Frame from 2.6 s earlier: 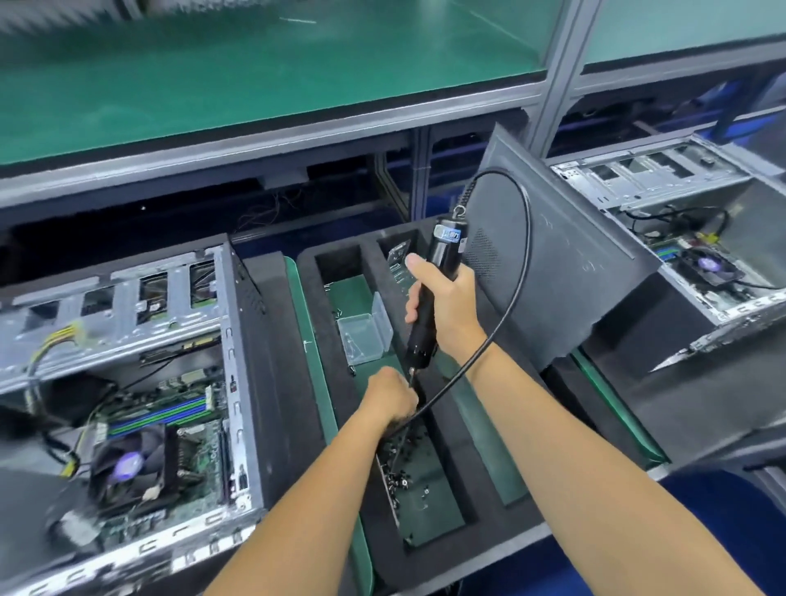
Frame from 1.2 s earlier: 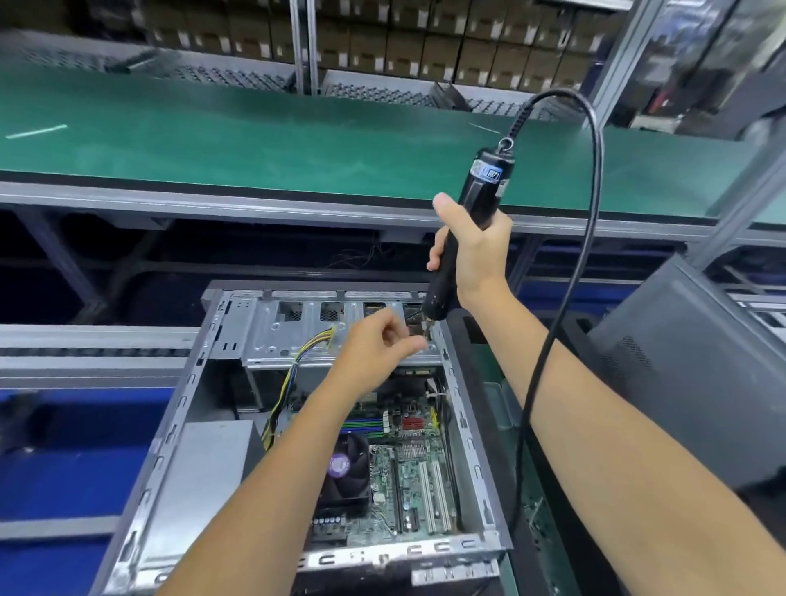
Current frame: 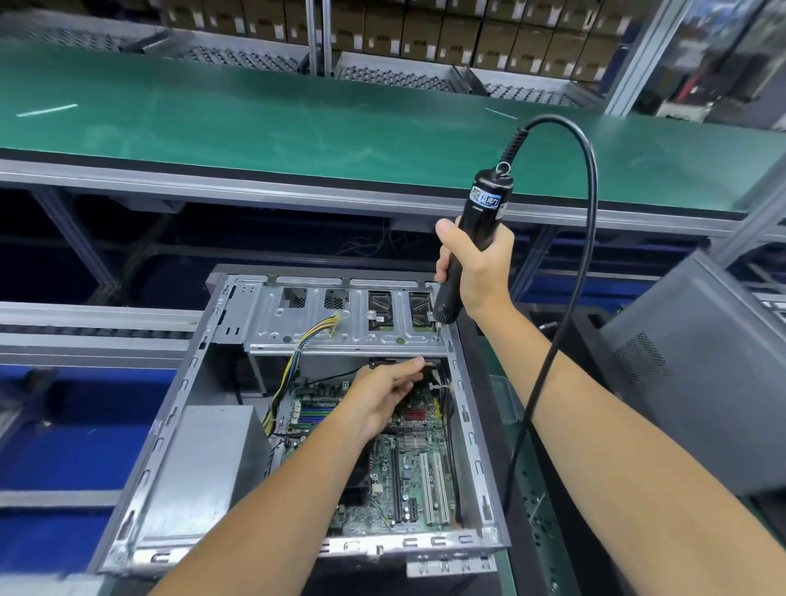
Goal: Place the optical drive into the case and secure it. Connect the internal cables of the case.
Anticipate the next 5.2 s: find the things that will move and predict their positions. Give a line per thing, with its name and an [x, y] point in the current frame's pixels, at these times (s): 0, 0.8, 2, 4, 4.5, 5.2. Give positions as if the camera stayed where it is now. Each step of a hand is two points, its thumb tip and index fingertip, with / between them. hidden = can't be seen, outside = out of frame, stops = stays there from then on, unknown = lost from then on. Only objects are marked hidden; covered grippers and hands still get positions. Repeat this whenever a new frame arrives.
black electric screwdriver: [472, 246] [489, 230] [675, 333] hidden [486, 387] [486, 387]
black drive cable with connectors: hidden hidden [581, 405] [581, 405] [584, 402] [614, 343]
left hand: [425, 361]/[422, 362] [428, 363]/[419, 391] [608, 350]/[638, 327] [480, 359]/[491, 360] [557, 380]/[562, 386] [582, 368]/[589, 374]
right hand: [438, 221]/[450, 245] [452, 204]/[463, 227] [692, 371]/[672, 327] [474, 375]/[470, 375] [637, 384]/[617, 380] [662, 321]/[678, 330]

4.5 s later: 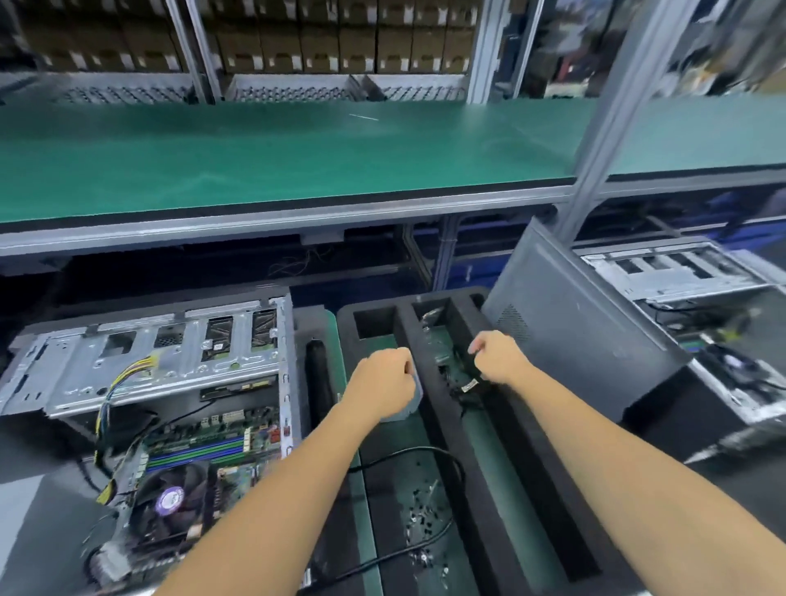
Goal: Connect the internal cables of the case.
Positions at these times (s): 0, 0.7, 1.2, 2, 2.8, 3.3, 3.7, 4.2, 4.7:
black drive cable with connectors: [464, 381] [473, 320] [396, 232] [188, 382] [193, 372] [249, 397] [290, 400] [261, 435] [291, 440]
left hand: [398, 371]/[406, 375] [426, 353]/[432, 358] [367, 305]/[381, 286] [129, 363]/[150, 355] [138, 345]/[157, 336] [181, 351]/[199, 361] [227, 381]/[244, 401] [220, 378]/[229, 392] [228, 381]/[241, 384]
right hand: [486, 356]/[471, 356] [490, 292]/[498, 299] [415, 217]/[437, 239] [133, 400]/[165, 401] [129, 385]/[117, 383] [192, 344]/[190, 384] [206, 313]/[191, 346] [206, 379]/[212, 373] [250, 370]/[232, 378]

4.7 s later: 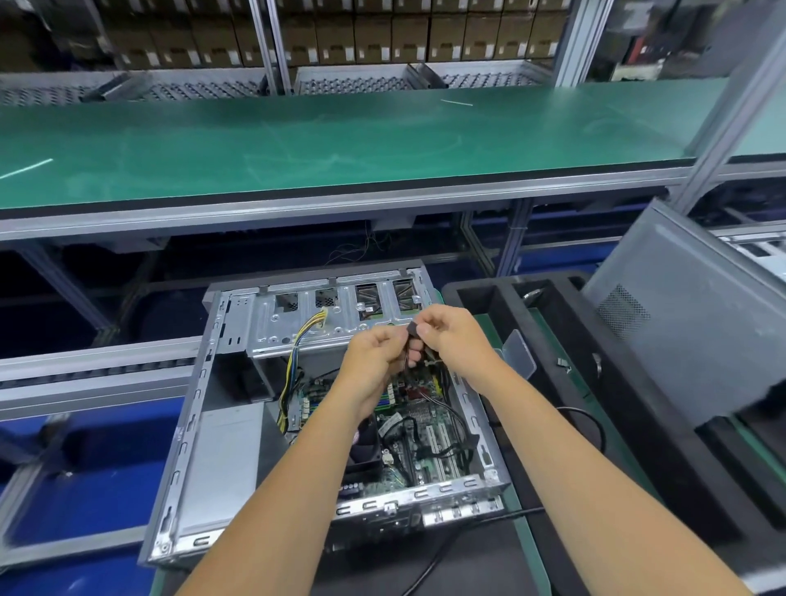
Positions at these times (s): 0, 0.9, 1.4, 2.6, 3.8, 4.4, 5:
black drive cable with connectors: [432, 396] [436, 413] [449, 417] [450, 420] [435, 429] [422, 429] [428, 435]
left hand: [405, 333]/[416, 336] [422, 361]/[423, 361] [419, 349]/[429, 352] [418, 345]/[429, 352] [425, 440]/[404, 414] [393, 394]/[402, 371] [407, 457]/[404, 448]
right hand: [419, 326]/[413, 329] [437, 317]/[433, 321] stops

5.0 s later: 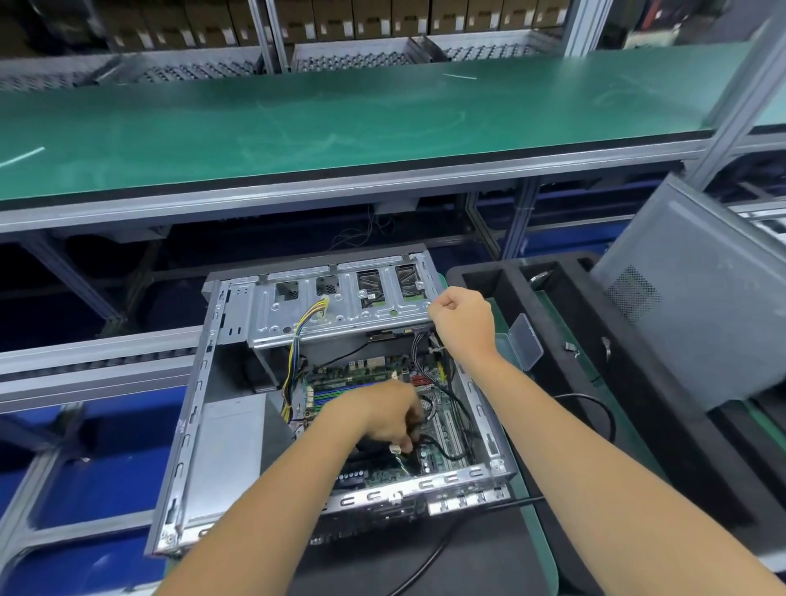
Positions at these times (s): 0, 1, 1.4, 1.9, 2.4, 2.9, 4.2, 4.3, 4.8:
black drive cable with connectors: [432, 424] [410, 407] [410, 420] [397, 419] [396, 418] [393, 418] stops
left hand: [411, 445]/[408, 437] [355, 378]/[375, 358] [372, 365]/[372, 368] [349, 359]/[357, 354] [349, 356]/[346, 354] [346, 359]/[360, 352] [345, 362]/[344, 360] [346, 360]/[346, 357] [337, 352]/[346, 354]
right hand: [435, 305]/[432, 312] [435, 309]/[432, 318] [431, 312]/[426, 319] [414, 283]/[409, 289] stops

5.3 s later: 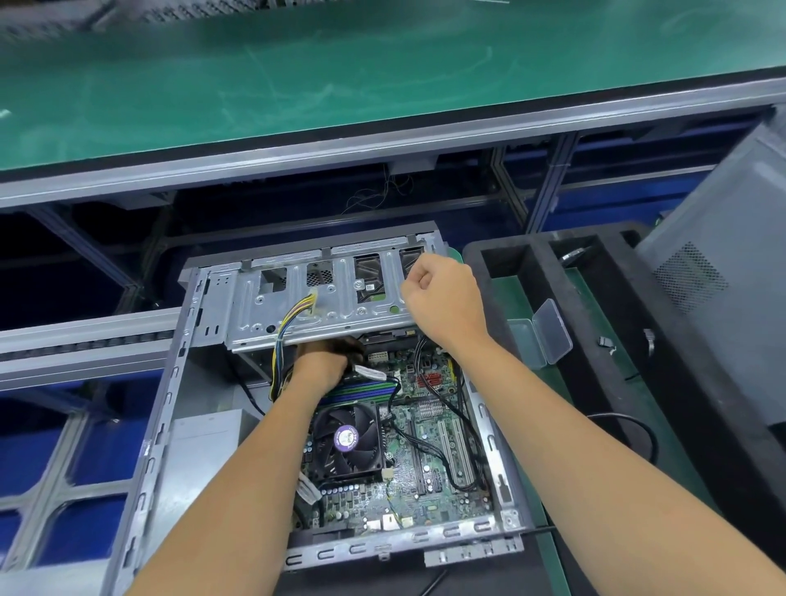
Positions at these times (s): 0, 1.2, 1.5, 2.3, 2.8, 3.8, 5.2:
black drive cable with connectors: [392, 421] [391, 423] [391, 423] [391, 425] [394, 424] [402, 416] [420, 412]
left hand: [343, 359]/[356, 357] [335, 358]/[340, 356] [335, 356]/[340, 356] [338, 351]/[336, 349] [330, 347]/[338, 352] [333, 352]/[334, 351] [357, 389]/[341, 386]

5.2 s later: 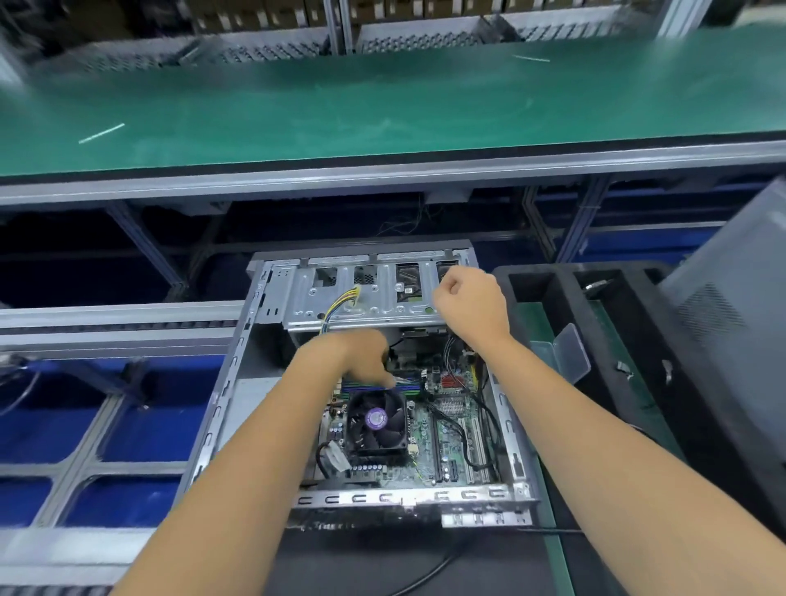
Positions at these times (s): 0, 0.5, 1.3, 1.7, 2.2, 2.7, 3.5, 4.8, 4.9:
yellow and black power cable bundle: [328, 315] [317, 373] [326, 368] [331, 360] hidden hidden hidden [329, 361] [330, 358]
left hand: [390, 374]/[376, 371] [373, 307]/[373, 314] [388, 341]/[386, 348] [392, 350]/[386, 334] [392, 351]/[389, 356] [392, 349]/[389, 353] [396, 351]/[388, 358] stops

